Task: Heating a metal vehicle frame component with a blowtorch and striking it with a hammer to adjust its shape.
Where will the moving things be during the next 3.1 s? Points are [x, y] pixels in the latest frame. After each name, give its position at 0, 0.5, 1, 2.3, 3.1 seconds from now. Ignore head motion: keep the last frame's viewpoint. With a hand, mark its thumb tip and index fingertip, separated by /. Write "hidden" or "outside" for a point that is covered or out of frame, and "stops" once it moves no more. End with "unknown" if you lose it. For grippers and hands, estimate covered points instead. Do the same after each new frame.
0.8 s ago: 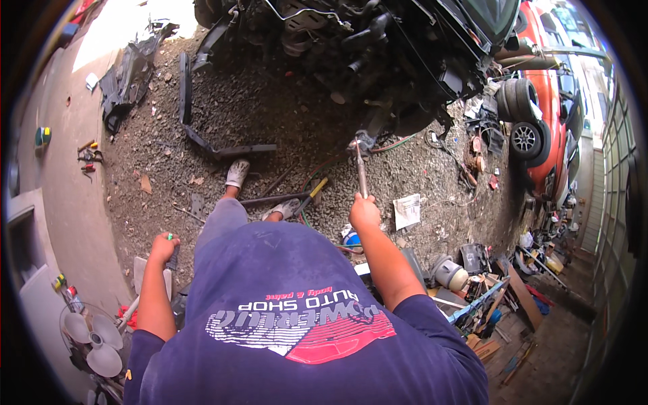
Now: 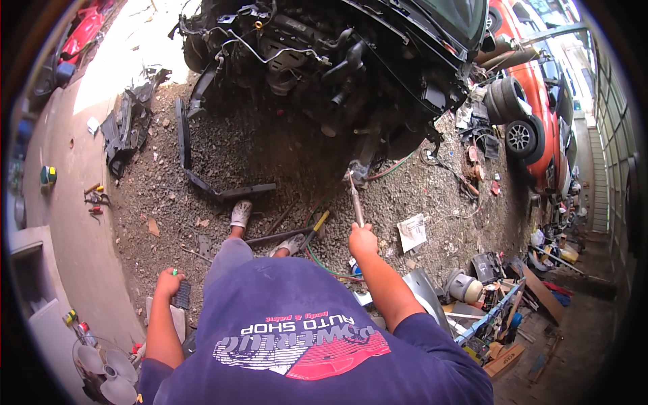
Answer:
metal blowtorch: [356, 202] [352, 201] [349, 196] [346, 197] [344, 193]
small green lighter: [174, 272] [177, 281] [175, 285] [166, 268] [160, 267]
left hand: [183, 278]/[183, 276] [186, 286]/[185, 284] [183, 290]/[182, 289] [174, 273]/[174, 271] [168, 273]/[168, 270]
right hand: [356, 224]/[363, 231] [352, 222]/[355, 227] [347, 218]/[353, 221] [344, 221]/[346, 221] [338, 212]/[352, 215]

